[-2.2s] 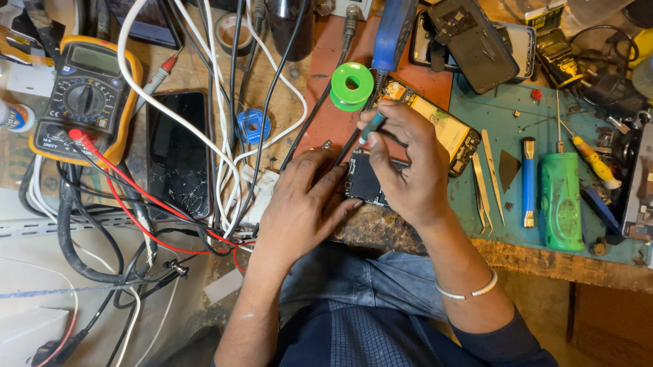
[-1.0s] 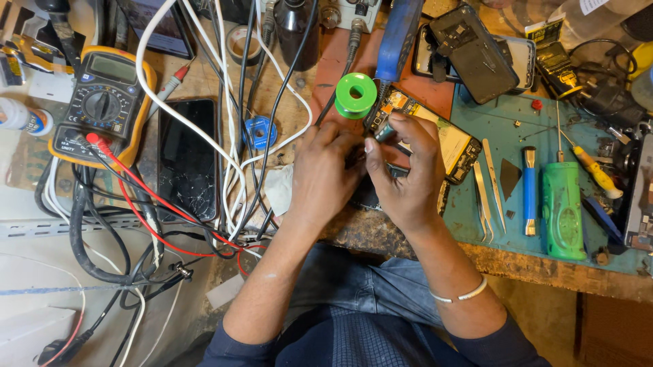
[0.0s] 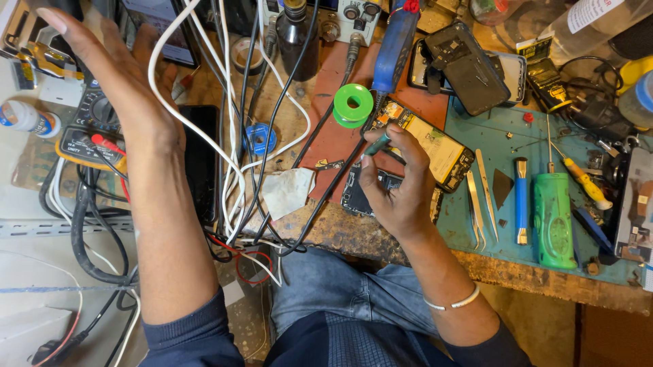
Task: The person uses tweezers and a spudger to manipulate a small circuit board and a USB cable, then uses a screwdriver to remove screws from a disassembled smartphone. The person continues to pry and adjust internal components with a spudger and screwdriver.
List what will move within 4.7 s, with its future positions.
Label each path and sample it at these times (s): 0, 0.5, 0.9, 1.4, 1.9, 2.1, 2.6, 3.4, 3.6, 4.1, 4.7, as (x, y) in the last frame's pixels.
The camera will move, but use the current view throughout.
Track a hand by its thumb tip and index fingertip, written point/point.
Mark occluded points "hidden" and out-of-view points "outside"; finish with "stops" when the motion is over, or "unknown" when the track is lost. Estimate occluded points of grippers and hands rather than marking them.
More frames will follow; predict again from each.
green precision screwdriver: (377, 145) (375, 146) (374, 144) (373, 146) (399, 140) (407, 140) (535, 190) (494, 180) (491, 191) stops
curved metal tweezers: (475, 211) (475, 211) (475, 211) (475, 211) (475, 211) (475, 211) (475, 211) (473, 203) (491, 213) (431, 229) (529, 212)
left hand: (67, 63)/(58, 19) (73, 62)/(67, 18) (131, 126)/(107, 82) (356, 175)/(363, 149) (366, 189)/(350, 146) (361, 194)/(353, 158) (367, 229)/(360, 158) stops
right hand: (363, 158)/(391, 128) (360, 156)/(388, 131) (365, 154)/(389, 125) (370, 158)/(397, 123) (384, 158)/(434, 125) (395, 155)/(454, 126) (516, 196)/(565, 201) (470, 220)/(485, 204) (485, 230)/(506, 202) (412, 233)/(420, 213) (520, 213)/(500, 218)

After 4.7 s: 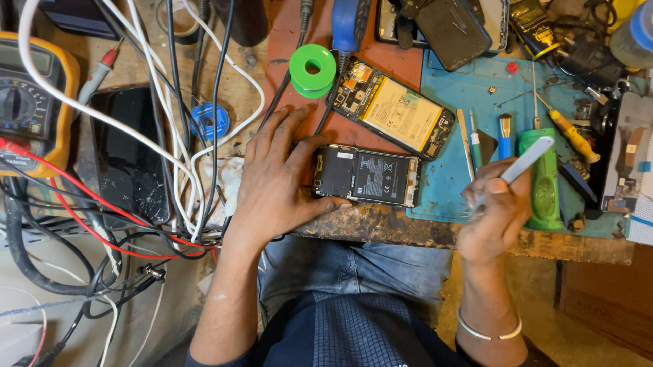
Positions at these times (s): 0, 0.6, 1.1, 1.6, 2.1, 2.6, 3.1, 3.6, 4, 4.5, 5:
curved metal tweezers: (513, 173) (402, 156) (406, 152) (403, 149) (400, 163) (395, 169) (404, 166) (405, 221) (388, 226) (383, 212) (388, 224)
left hand: (343, 207)/(328, 135) (346, 207)/(329, 132) (347, 209)/(329, 133) (348, 209)/(328, 133) (355, 208)/(346, 129) (369, 210)/(359, 132) (372, 209)/(359, 132) (366, 211)/(357, 132) (358, 208)/(356, 135) (362, 206)/(355, 127) (360, 205)/(355, 128)
right hand: (504, 175)/(483, 180) (381, 162)/(392, 147) (380, 161)/(389, 147) (377, 156)/(386, 145) (377, 172)/(386, 159) (370, 176)/(378, 163) (378, 177)/(385, 163) (376, 214)/(388, 201) (363, 212)/(373, 200) (363, 210)/(370, 195) (367, 215)/(378, 207)

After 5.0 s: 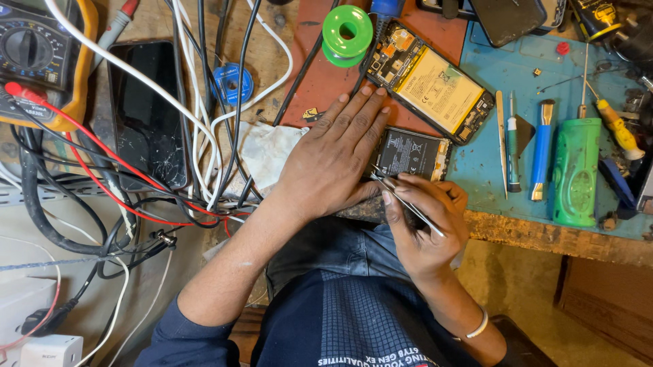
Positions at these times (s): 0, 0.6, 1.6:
curved metal tweezers: (411, 207) (409, 209) (397, 219)

